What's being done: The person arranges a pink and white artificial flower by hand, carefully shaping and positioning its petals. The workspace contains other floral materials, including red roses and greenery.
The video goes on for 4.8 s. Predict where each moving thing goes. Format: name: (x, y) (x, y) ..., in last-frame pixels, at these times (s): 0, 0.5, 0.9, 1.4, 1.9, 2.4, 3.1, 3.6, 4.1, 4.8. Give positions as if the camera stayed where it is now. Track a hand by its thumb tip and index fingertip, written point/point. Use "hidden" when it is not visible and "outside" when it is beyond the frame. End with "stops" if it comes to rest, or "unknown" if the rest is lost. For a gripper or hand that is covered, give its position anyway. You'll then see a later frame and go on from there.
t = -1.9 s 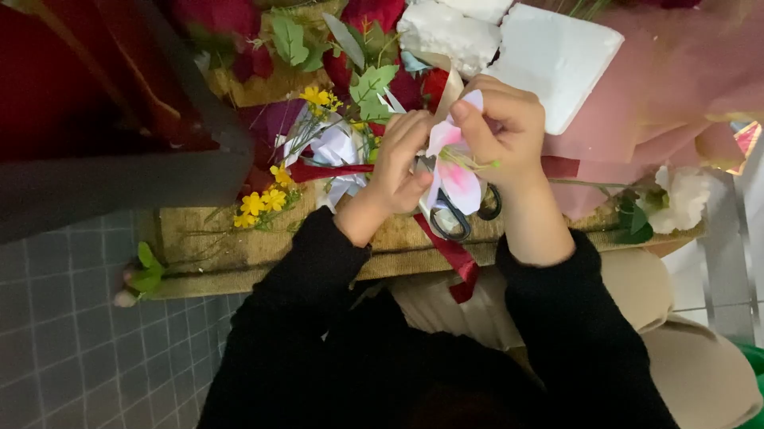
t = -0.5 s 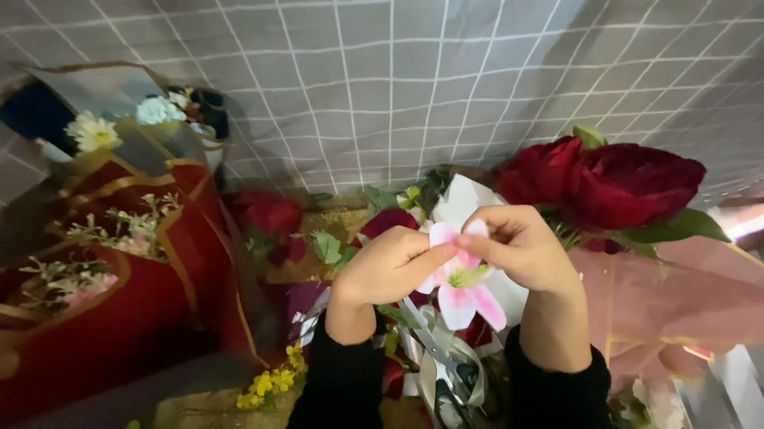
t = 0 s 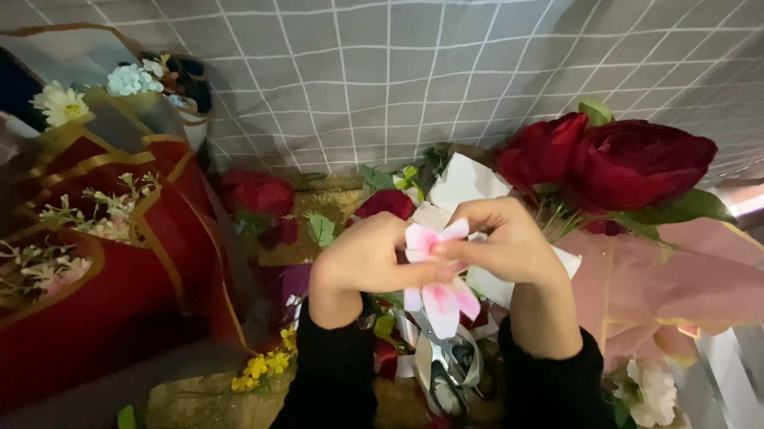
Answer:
pink and white artificial lily: (439, 274) (450, 272) (449, 289) (475, 342) (466, 340) (455, 293) (459, 271) (454, 250) (461, 256) (464, 270)
left hand: (455, 274)/(420, 278) (461, 244)/(459, 261) (449, 270)/(442, 291) (492, 329)/(448, 323) (485, 319)/(443, 323) (463, 272)/(443, 296) (468, 251)/(458, 288) (447, 229)/(439, 262) (453, 234)/(449, 268) (474, 247)/(461, 266)
right hand: (439, 253)/(446, 249) (449, 214)/(464, 247) (455, 281)/(457, 263) (478, 279)/(513, 315) (469, 276)/(503, 309) (470, 270)/(472, 263) (518, 186)/(446, 213) (502, 249)/(463, 208) (518, 251)/(493, 214) (484, 248)/(480, 223)

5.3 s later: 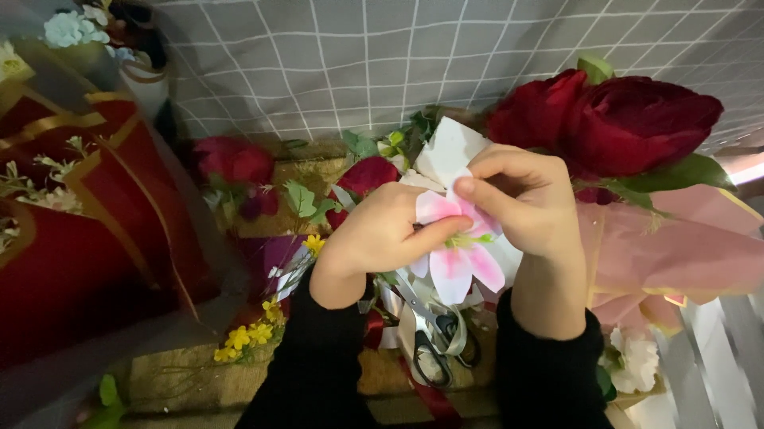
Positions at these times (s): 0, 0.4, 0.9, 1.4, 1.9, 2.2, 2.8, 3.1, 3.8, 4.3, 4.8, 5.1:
pink and white artificial lily: (456, 241) (455, 246) (464, 285) (460, 286) (455, 291) (455, 306) (430, 309) (450, 283) (451, 263) (437, 318) (462, 274) (454, 305)
left hand: (467, 222)/(438, 236) (463, 226)/(429, 241) (477, 268)/(439, 269) (472, 268)/(424, 267) (478, 282)/(408, 276) (471, 286)/(429, 293) (437, 291)/(423, 294) (460, 265)/(420, 270) (450, 238)/(403, 257) (459, 301)/(404, 302) (466, 249)/(412, 259) (467, 284)/(419, 279)
right hand: (462, 188)/(465, 192) (457, 182)/(465, 194) (438, 226)/(481, 246) (429, 194)/(456, 237) (461, 259)/(453, 247) (437, 226)/(475, 257) (425, 213)/(440, 257) (440, 200)/(444, 230) (436, 238)/(433, 233) (446, 239)/(476, 271) (453, 238)/(468, 247) (447, 238)/(486, 256)

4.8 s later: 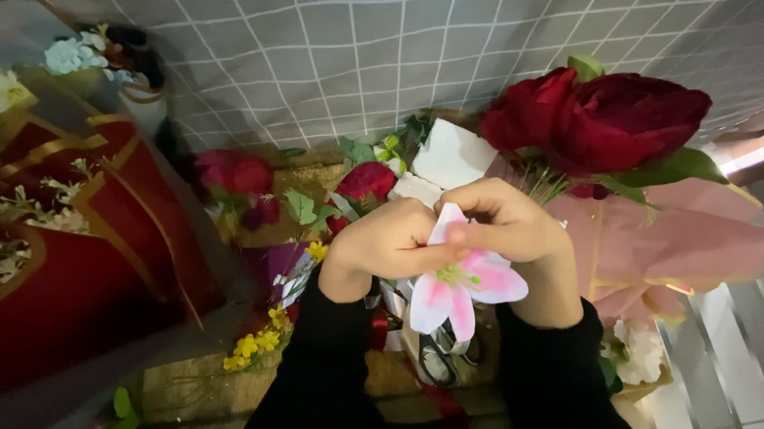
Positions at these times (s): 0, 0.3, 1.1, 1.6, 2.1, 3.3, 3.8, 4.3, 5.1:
pink and white artificial lily: (458, 274) (453, 305) (453, 295) (444, 295) (483, 252) (481, 242) (489, 283) (460, 263) (475, 274)
left hand: (461, 250)/(410, 262) (464, 284)/(417, 280) (461, 262)/(409, 271) (444, 242)/(400, 252) (464, 180)/(445, 114) (460, 180)/(451, 220) (487, 222)/(459, 263) (463, 210)/(438, 242) (478, 220)/(447, 254)
right hand: (447, 240)/(463, 247) (443, 239)/(483, 255) (440, 236)/(484, 252) (438, 243)/(478, 259) (485, 199)/(531, 225) (462, 205)/(485, 219) (476, 245)/(511, 263) (448, 234)/(473, 249) (467, 258)/(466, 233)

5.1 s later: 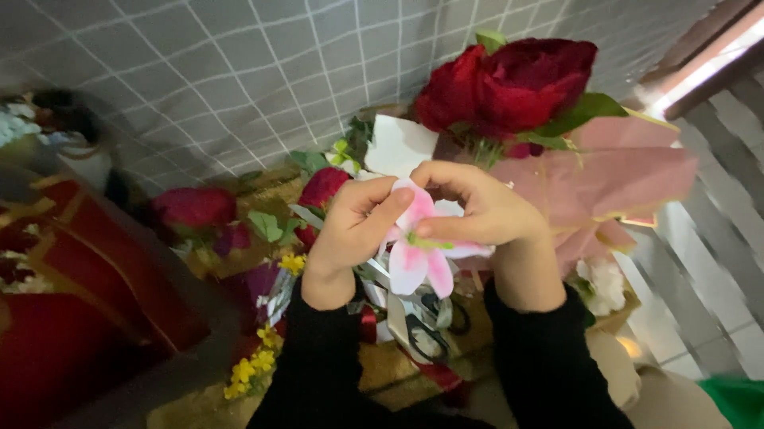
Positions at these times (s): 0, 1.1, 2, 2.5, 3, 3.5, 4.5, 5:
pink and white artificial lily: (423, 241) (408, 291) (397, 319) (390, 312) (385, 310) (391, 311) (371, 299) (369, 311)
left hand: (413, 192)/(395, 229) (392, 290)/(386, 297) (385, 303)/(387, 302) (377, 316)/(361, 319) (372, 303)/(380, 290) (379, 292)/(385, 294) (377, 286)/(373, 294) (386, 292)/(385, 294)
right hand: (413, 229)/(409, 207) (407, 260)/(405, 235) (383, 291)/(384, 270) (387, 269)/(384, 220) (379, 281)/(406, 262) (384, 286)/(401, 261) (346, 277)/(358, 267) (363, 251)/(377, 280)

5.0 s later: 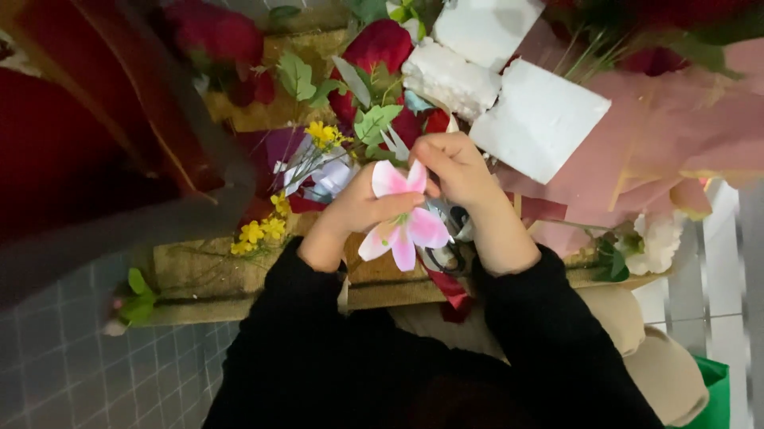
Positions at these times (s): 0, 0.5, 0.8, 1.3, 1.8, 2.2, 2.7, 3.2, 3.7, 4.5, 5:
pink and white artificial lily: (402, 214) (410, 216) (411, 214) (417, 222) (420, 225) (418, 217) stops
left hand: (429, 199)/(428, 200) (419, 206)/(417, 206) (425, 202)/(423, 204) (432, 211)/(424, 216) (434, 212)/(425, 217) (434, 205)/(431, 210) (429, 204)/(427, 203) (432, 204)/(427, 204) (434, 206)/(428, 207) (438, 206)/(425, 212) (428, 204)/(414, 207)
right hand: (412, 145)/(418, 183) (407, 157)/(430, 188) (411, 188)/(426, 192) (421, 156)/(444, 190) (420, 146)/(434, 186) (411, 167)/(431, 190) (410, 189)/(426, 189) (431, 161)/(441, 189) (428, 137)/(439, 183) (406, 181)/(440, 200) (409, 193)/(425, 194)

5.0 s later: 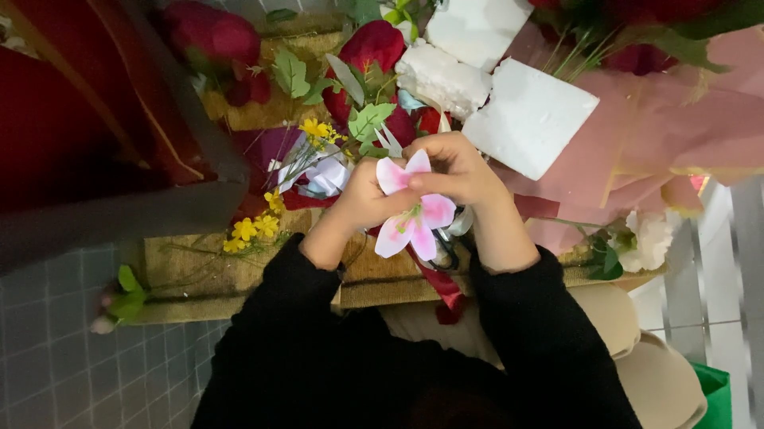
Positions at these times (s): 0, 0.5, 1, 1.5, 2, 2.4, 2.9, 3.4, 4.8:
pink and white artificial lily: (412, 207) (415, 201) (410, 195) (433, 195) (428, 197) (437, 201) (420, 184) (424, 193) (433, 205)
left hand: (420, 196)/(406, 200) (417, 182)/(414, 197) (399, 187)/(399, 191) (437, 204)/(427, 189) (428, 191)/(410, 214) (442, 204)/(415, 221) (410, 183)/(411, 204) (432, 188)/(417, 214) (440, 197)/(428, 216)
right hand: (399, 181)/(416, 184) (407, 154)/(422, 176) (417, 184)/(408, 172) (418, 143)/(442, 172) (416, 179)/(424, 174) (428, 124)/(434, 179) (452, 169)/(439, 162) (427, 139)/(431, 164) (421, 141)/(440, 179)

